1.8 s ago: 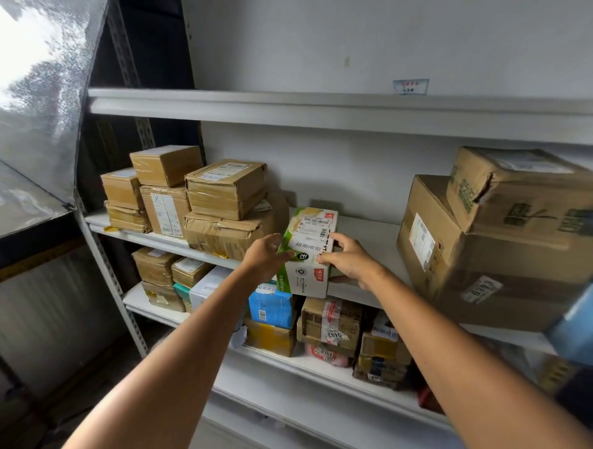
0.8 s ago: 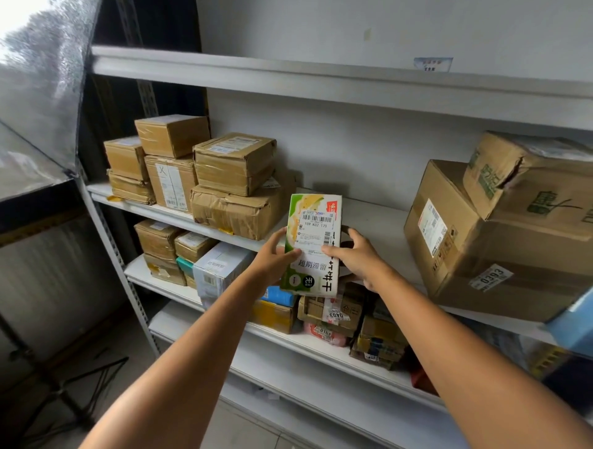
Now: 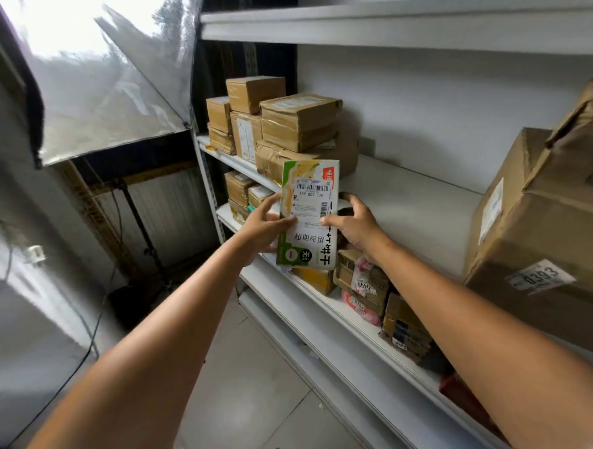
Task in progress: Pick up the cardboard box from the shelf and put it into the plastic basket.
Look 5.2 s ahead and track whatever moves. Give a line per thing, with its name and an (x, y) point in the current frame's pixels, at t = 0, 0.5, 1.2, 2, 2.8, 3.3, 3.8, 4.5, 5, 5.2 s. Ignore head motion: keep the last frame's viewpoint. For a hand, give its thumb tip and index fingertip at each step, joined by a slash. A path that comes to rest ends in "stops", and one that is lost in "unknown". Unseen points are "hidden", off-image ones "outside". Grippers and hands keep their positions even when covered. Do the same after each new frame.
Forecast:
green and white biscuit box: (309, 214) (203, 208) (4, 317) hidden hidden outside outside outside outside outside
left hand: (296, 219)/(286, 196) (186, 214)/(171, 194) outside unknown
right hand: (322, 218)/(337, 196) (204, 206)/(223, 184) (10, 306)/(9, 279) unknown

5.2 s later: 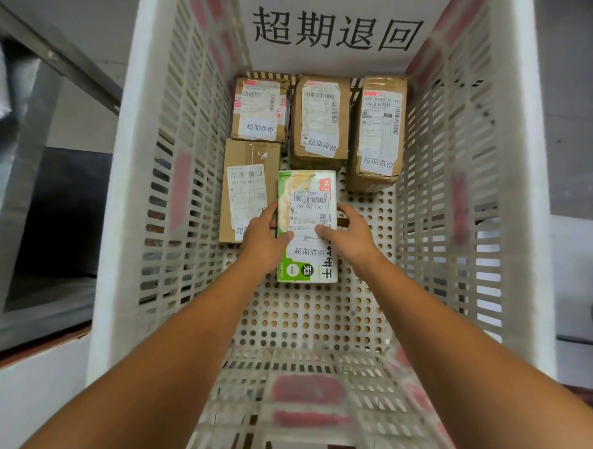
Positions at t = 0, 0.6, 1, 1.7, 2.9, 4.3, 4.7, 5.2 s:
green and white biscuit box: (308, 226) (306, 243) stops
left hand: (292, 231)/(279, 199) (289, 214)/(282, 191) outside unknown
right hand: (319, 226)/(330, 204) (338, 209)/(352, 192) unknown

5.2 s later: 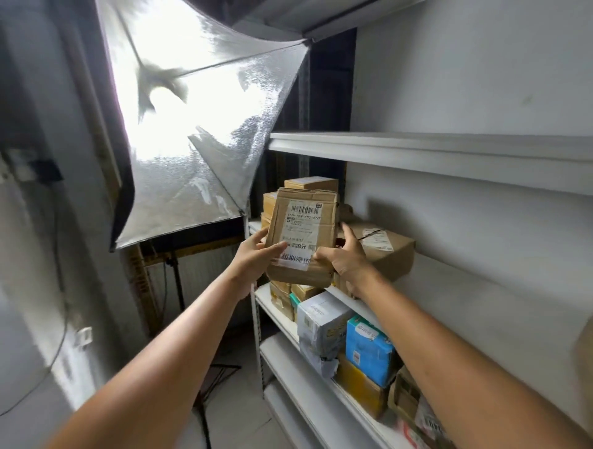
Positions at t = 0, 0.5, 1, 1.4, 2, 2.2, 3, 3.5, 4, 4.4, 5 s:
flat brown cardboard box with white label: (302, 236) (241, 243) (204, 270) (166, 298) (42, 442) outside outside hidden hidden hidden hidden
left hand: (289, 246)/(278, 227) (232, 265)/(213, 239) (192, 291)/(174, 255) (157, 317)/(120, 291) outside outside unknown
right hand: (313, 255)/(336, 222) (252, 258)/(273, 221) (211, 277)/(241, 247) (172, 305)/(200, 266) (68, 448)/(85, 386) outside outside unknown

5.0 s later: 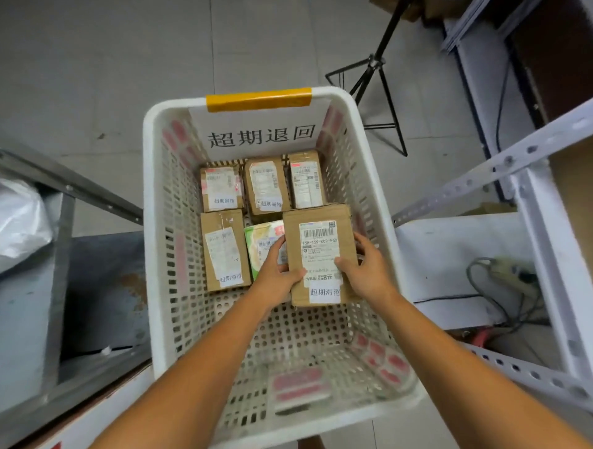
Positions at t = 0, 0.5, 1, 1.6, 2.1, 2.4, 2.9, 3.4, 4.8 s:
left hand: (303, 271)/(287, 237) (309, 273)/(289, 242) (302, 278)/(287, 248) (279, 259)/(278, 239) (277, 249)/(287, 202) (420, 343)/(423, 246) unknown
right hand: (340, 260)/(348, 234) (341, 263)/(347, 236) (336, 266)/(343, 242) (347, 265)/(353, 250) (432, 281)/(447, 237) outside unknown

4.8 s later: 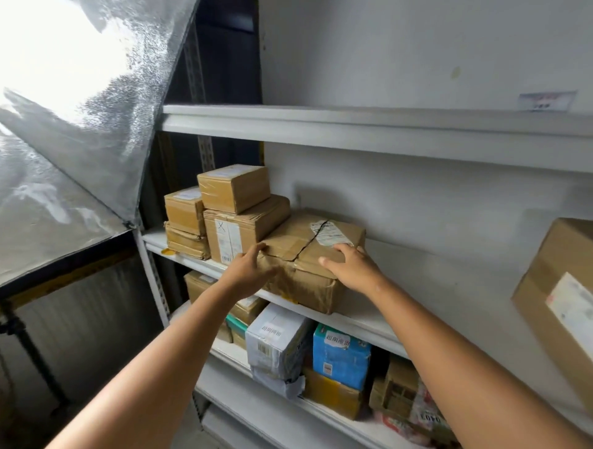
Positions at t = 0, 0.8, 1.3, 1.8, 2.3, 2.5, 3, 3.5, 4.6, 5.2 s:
large crumpled cardboard box with loose flaps: (309, 257) (344, 266) (353, 248) (357, 233) (363, 234) (361, 233) (358, 234) (352, 233) (335, 235) (404, 257)
left hand: (282, 266)/(267, 244) (315, 302)/(300, 251) (319, 282)/(306, 236) (324, 257)/(313, 221) (326, 259)/(312, 220) (327, 261)/(311, 216) (323, 260)/(307, 215) (323, 254)/(298, 216) (299, 260)/(293, 228) (378, 278)/(365, 240)
right hand: (320, 257)/(334, 245) (363, 297)/(394, 259) (379, 271)/(407, 234) (392, 248)/(419, 220) (398, 253)/(414, 228) (398, 256)/(413, 233) (394, 254)/(410, 233) (386, 251)/(409, 232) (365, 267)/(402, 229) (444, 289)/(474, 275)

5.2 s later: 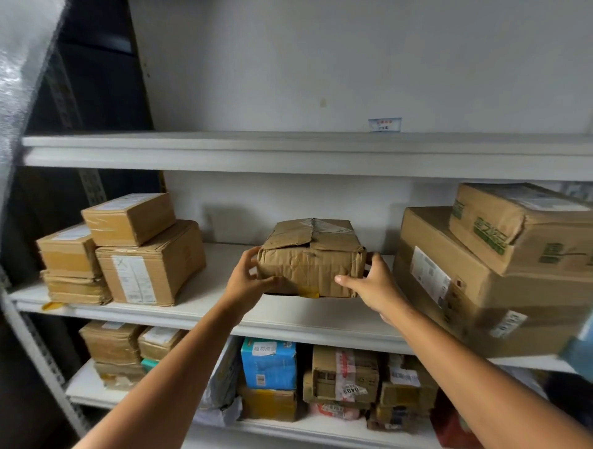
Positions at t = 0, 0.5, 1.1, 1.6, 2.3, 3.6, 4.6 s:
large crumpled cardboard box with loose flaps: (311, 258) (346, 276) (351, 274) (345, 264) (345, 264) (345, 264) hidden
small tan taped cardboard box: (129, 218) (129, 218) (129, 218) (129, 218) (129, 218) (112, 219) outside
left hand: (283, 281)/(268, 249) (321, 299)/(309, 266) (307, 305)/(301, 285) (217, 337)/(208, 317) (89, 285)/(79, 267) (83, 224)/(72, 221) outside
right hand: (335, 277)/(354, 262) (375, 303)/(396, 286) (383, 295)/(401, 270) (304, 290)/(308, 262) (150, 252)/(166, 235) (116, 208)/(139, 200) outside

